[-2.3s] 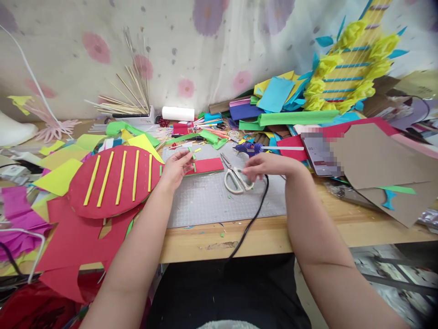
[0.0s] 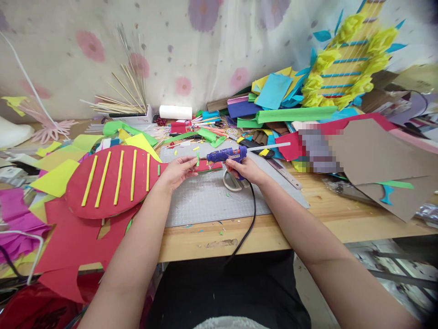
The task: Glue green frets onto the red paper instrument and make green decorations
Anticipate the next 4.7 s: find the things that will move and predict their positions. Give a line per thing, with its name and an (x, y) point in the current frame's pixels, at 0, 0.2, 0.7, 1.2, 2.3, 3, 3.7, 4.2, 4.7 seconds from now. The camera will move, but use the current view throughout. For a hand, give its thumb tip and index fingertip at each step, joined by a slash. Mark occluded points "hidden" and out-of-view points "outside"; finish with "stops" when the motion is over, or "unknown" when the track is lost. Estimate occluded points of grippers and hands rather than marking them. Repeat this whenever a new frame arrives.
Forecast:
blue hot glue gun: (231, 155) (232, 154) (234, 152) (232, 155) (249, 144) stops
short green paper strip: (198, 159) (199, 161) (200, 161) (199, 162) (190, 151) (202, 162) (208, 158) (203, 164) (203, 164)
left hand: (199, 160)/(198, 160) (200, 161)/(198, 161) (201, 162)/(199, 162) (200, 162)/(199, 160) (190, 153)/(191, 152) (209, 160)/(202, 162) (192, 161)/(185, 148) (197, 176)/(196, 152) (196, 175)/(194, 152)
right hand: (224, 160)/(231, 169) (225, 158)/(231, 168) (226, 156)/(233, 166) (226, 159)/(233, 169) (240, 149)/(243, 152) (203, 169)/(200, 149) (208, 161)/(211, 142) (203, 169)/(205, 153) (202, 170)/(204, 154)

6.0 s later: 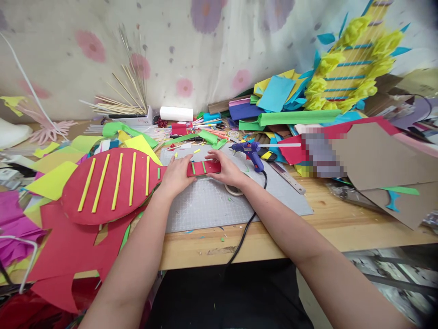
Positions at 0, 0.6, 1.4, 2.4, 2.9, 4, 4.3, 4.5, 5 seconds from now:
red paper instrument: (123, 182) (126, 171) (126, 170) (124, 173) (124, 173) (100, 179) (96, 181) (96, 183) (116, 181)
short green paper strip: (204, 167) (205, 167) (205, 167) (204, 167) (204, 168) (179, 149) (177, 150) (177, 153) (199, 169)
short green paper strip: hidden hidden hidden hidden hidden (184, 166) (184, 166) (197, 159) (219, 163)
left hand: (196, 177)/(193, 155) (193, 175)/(194, 154) (200, 177)/(197, 153) (198, 175)/(196, 152) (197, 176)/(195, 151) (173, 160)/(165, 136) (172, 162)/(162, 139) (172, 164)/(161, 140) (206, 179)/(202, 158)
right hand: (208, 175)/(207, 153) (207, 176)/(207, 152) (204, 174)/(205, 153) (205, 175)/(202, 156) (204, 173)/(202, 157) (211, 163)/(208, 162) (188, 166)/(187, 163) (195, 162)/(194, 162) (222, 163)/(216, 158)

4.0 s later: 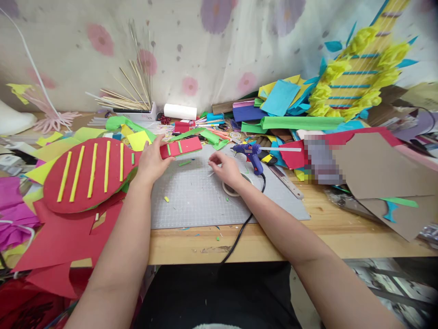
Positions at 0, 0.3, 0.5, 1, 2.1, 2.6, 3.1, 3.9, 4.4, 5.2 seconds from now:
red paper instrument: (101, 171) (96, 173) (96, 174) (117, 174) (117, 172) (117, 172) (117, 172) (117, 172) (116, 172) (111, 174)
short green paper strip: (180, 146) (178, 147) (178, 150) (199, 168) stops
short green paper strip: (183, 164) (183, 164) (197, 157) (219, 163) (208, 169) (210, 168) (210, 169) (211, 169) (214, 166) (206, 160)
left hand: (174, 157)/(167, 133) (173, 159)/(164, 135) (172, 161)/(164, 137) (205, 178)/(203, 157) (205, 175)/(204, 156) (205, 176)/(204, 156) (195, 162)/(193, 148) (195, 178)/(192, 156) (202, 177)/(199, 164) (177, 180)/(179, 164)
right hand: (211, 163)/(208, 161) (188, 164)/(188, 162) (196, 161)/(195, 161) (222, 163)/(216, 158) (204, 177)/(206, 161) (208, 176)/(207, 156) (207, 175)/(207, 161) (209, 176)/(209, 162) (210, 170)/(212, 160) (212, 156)/(215, 144)

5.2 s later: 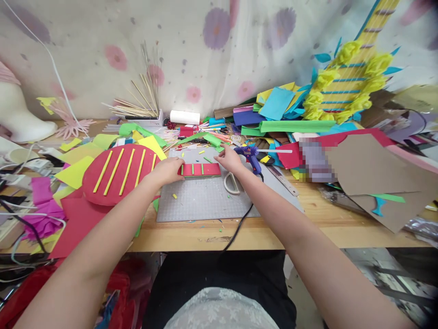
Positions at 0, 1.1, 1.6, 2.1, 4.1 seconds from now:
red paper instrument: (127, 174) (204, 184) (206, 194) (208, 200) (204, 184)
short green paper strip: (203, 169) (189, 118) (174, 142) (164, 143) (150, 165)
right hand: (215, 158)/(217, 147) (211, 156)/(207, 157) (207, 164)/(202, 164) (205, 167)/(201, 168) (248, 157)/(253, 161)

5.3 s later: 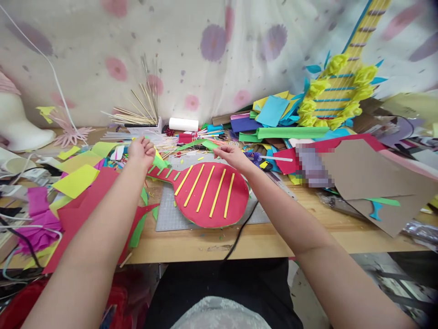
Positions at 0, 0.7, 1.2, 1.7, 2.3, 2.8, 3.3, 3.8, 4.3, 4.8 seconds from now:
red paper instrument: (205, 191) (205, 191) (201, 190) (172, 178) (153, 153) (143, 155) (140, 158) stops
short green paper strip: hidden hidden hidden (118, 123) (143, 99) stops
small bunch of thin sticks: hidden hidden hidden hidden hidden hidden hidden hidden (197, 146) (207, 172)
left hand: (145, 136)/(142, 142) (159, 173)/(161, 154) (164, 176)/(173, 170) (138, 153)/(153, 146) (178, 141)/(185, 133) (180, 160)/(186, 152) (197, 150)/(199, 151) (197, 150)/(196, 148) (198, 147)/(197, 148) (208, 173)/(209, 171)
right hand: (212, 149)/(215, 159) (230, 120)/(230, 126) (217, 139)/(222, 136) (201, 164)/(198, 165) (178, 156)/(178, 157) (211, 162)/(207, 161) (205, 149)/(203, 150) (205, 148)/(202, 147) (212, 147)/(215, 150) (207, 167)/(207, 170)

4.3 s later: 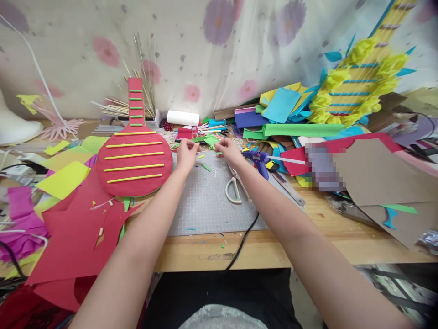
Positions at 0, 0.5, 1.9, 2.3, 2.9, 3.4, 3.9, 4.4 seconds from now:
small bunch of thin sticks: (197, 143) (208, 172) (193, 165) (194, 166) (188, 165) (180, 161) stops
left hand: (198, 145)/(198, 145) (208, 173)/(210, 171) (193, 165)/(196, 162) (195, 165)/(198, 163) (187, 161)/(190, 162) (179, 158)/(182, 159) (185, 159)/(187, 160) (185, 158)/(186, 160)
right hand: (214, 144)/(217, 147) (208, 167)/(208, 170) (211, 146)/(211, 145) (210, 141)/(212, 143) (213, 157)/(214, 146) (217, 157)/(220, 150) (203, 154)/(197, 150) (223, 139)/(222, 133)

